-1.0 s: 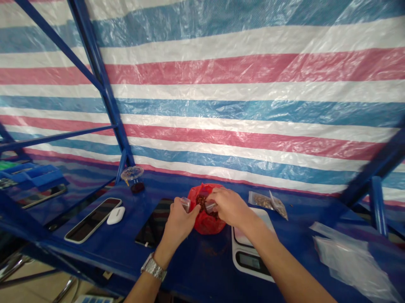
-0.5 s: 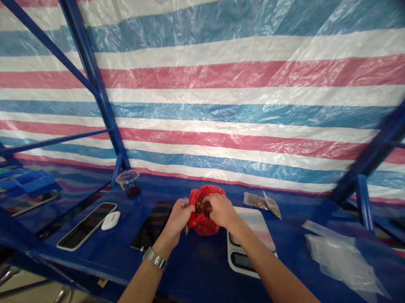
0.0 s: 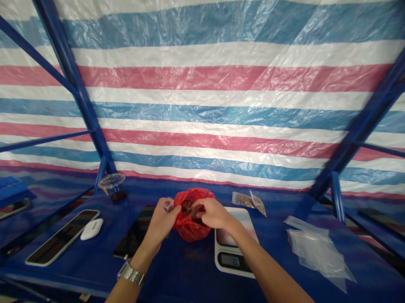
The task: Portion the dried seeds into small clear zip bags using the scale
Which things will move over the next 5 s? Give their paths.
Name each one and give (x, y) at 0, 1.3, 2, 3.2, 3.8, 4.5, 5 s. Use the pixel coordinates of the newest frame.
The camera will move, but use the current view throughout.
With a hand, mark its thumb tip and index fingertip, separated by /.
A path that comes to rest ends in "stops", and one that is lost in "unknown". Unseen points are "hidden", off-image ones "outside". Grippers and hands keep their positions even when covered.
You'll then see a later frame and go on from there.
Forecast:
small clear zip bag: (168, 205) (185, 202) (178, 200) (207, 212) (203, 220) (206, 217) (207, 220)
small clear scoop cup: (197, 212) (193, 196) (197, 217) hidden hidden hidden hidden
left hand: (181, 203)/(175, 206) (193, 201)/(190, 200) (183, 199)/(180, 194) unknown
right hand: (199, 216)/(190, 211) (199, 199)/(188, 197) (199, 203)/(196, 194) (209, 197)/(203, 198) (209, 204)/(205, 202) (207, 206)/(206, 200) (210, 204)/(207, 200)

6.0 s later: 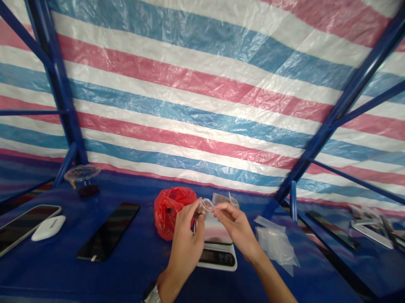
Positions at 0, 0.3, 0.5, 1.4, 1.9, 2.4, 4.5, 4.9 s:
small clear zip bag: (205, 210) (214, 212) (213, 215) (218, 221) (220, 226) (220, 223) (192, 205) (184, 207)
left hand: (201, 215)/(201, 200) (211, 216)/(210, 210) (212, 214)/(209, 210) (221, 216)/(218, 218) (201, 211)/(199, 208) (198, 221)/(203, 216) (162, 219)/(151, 203) (181, 213)/(182, 211)
right hand: (214, 210)/(213, 212) (222, 211)/(219, 214) (221, 212)/(220, 216) (222, 211)/(220, 218) (221, 208)/(218, 209) (235, 201)/(230, 201) (192, 211)/(190, 192) (183, 212)/(186, 192)

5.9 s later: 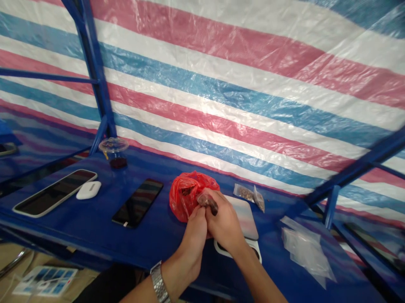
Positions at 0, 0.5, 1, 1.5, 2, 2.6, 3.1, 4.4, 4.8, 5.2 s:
small clear zip bag: (208, 202) (211, 200) (208, 203) (235, 205) (246, 217) (246, 217) (246, 217) (243, 217) (244, 219) (253, 236)
left hand: (207, 206)/(214, 202) (207, 209)/(211, 205) (209, 210)/(204, 197) (224, 213)/(224, 191) (219, 210)/(222, 200) (215, 216)/(220, 208) (216, 218)/(221, 210) (248, 207)/(244, 207) (252, 211)/(247, 211) (257, 222)/(257, 228)
right hand: (211, 208)/(200, 192) (210, 206)/(204, 191) (213, 199)/(209, 192) (247, 201)/(241, 198) (269, 202)/(261, 196) (262, 205)/(254, 201) (251, 206)/(247, 202) (255, 206)/(251, 213) (254, 208)/(249, 214) (260, 222)/(256, 226)

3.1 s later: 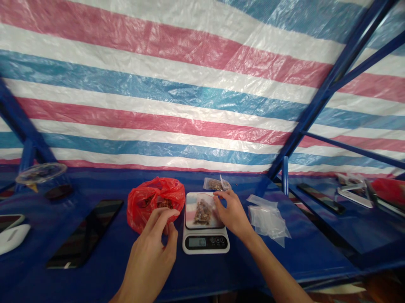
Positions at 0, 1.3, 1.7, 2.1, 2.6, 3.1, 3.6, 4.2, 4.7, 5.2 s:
red plastic bag of seeds: (155, 202) (155, 202) (155, 202) (155, 202) (160, 202) (158, 194) (159, 202) stops
small clear zip bag: (203, 211) (202, 212) (204, 214) (215, 227) (234, 189) stops
small clear zip bag: hidden hidden hidden hidden hidden hidden hidden (239, 188) (198, 218) (167, 214)
left hand: (172, 224)/(178, 213) (201, 202)/(201, 202) (204, 205)/(203, 205) (209, 214)/(212, 220) (150, 203)/(137, 193) (133, 198)/(138, 179) (139, 206)/(144, 188) (206, 226)/(206, 212) (198, 217)/(196, 203) unknown
right hand: (215, 198)/(212, 195) (206, 199)/(207, 206) (204, 202)/(204, 208) (214, 212)/(212, 218) (233, 188)/(233, 184) (183, 181)/(176, 175) (231, 189)/(229, 182) (244, 198)/(242, 186) (197, 229)/(202, 198) (169, 205)/(155, 203)

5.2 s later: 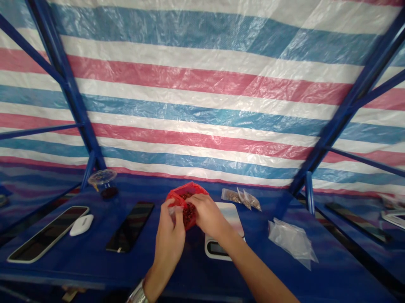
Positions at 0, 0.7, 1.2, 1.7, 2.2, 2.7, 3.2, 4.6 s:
red plastic bag of seeds: (187, 205) (184, 209) (180, 209) (182, 208) (182, 208) (182, 208) (182, 208) hidden
small clear zip bag: (194, 217) (165, 211) (158, 208) (172, 208) (186, 208) (192, 208) (172, 201) hidden
small clear scoop cup: hidden hidden (189, 208) (189, 201) (199, 199) (194, 201) (191, 199) (191, 208)
right hand: (194, 209)/(183, 207) (199, 208)/(191, 204) (190, 214)/(185, 209) (194, 206)/(189, 200) (204, 203)/(199, 197) (206, 209)/(187, 200) (198, 204)/(184, 196) (192, 210)/(185, 204)

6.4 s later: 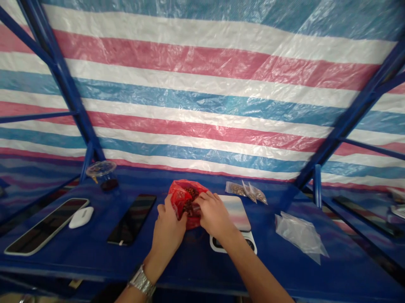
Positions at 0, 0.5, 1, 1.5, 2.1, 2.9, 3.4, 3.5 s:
small clear zip bag: hidden (169, 197) (173, 199) (178, 200) (196, 208) (186, 202) (177, 197) (182, 199)
small clear scoop cup: (196, 207) (194, 197) (193, 201) (199, 194) (201, 202) (196, 191) (194, 208) hidden
left hand: (182, 210)/(172, 195) (177, 200)/(173, 188) unknown
right hand: (203, 213)/(194, 207) (200, 201)/(192, 194) (191, 202)/(186, 198) (205, 196)/(197, 192) (205, 203)/(195, 201) (200, 193)/(194, 188) (195, 197)/(191, 188) (192, 200)/(188, 196)

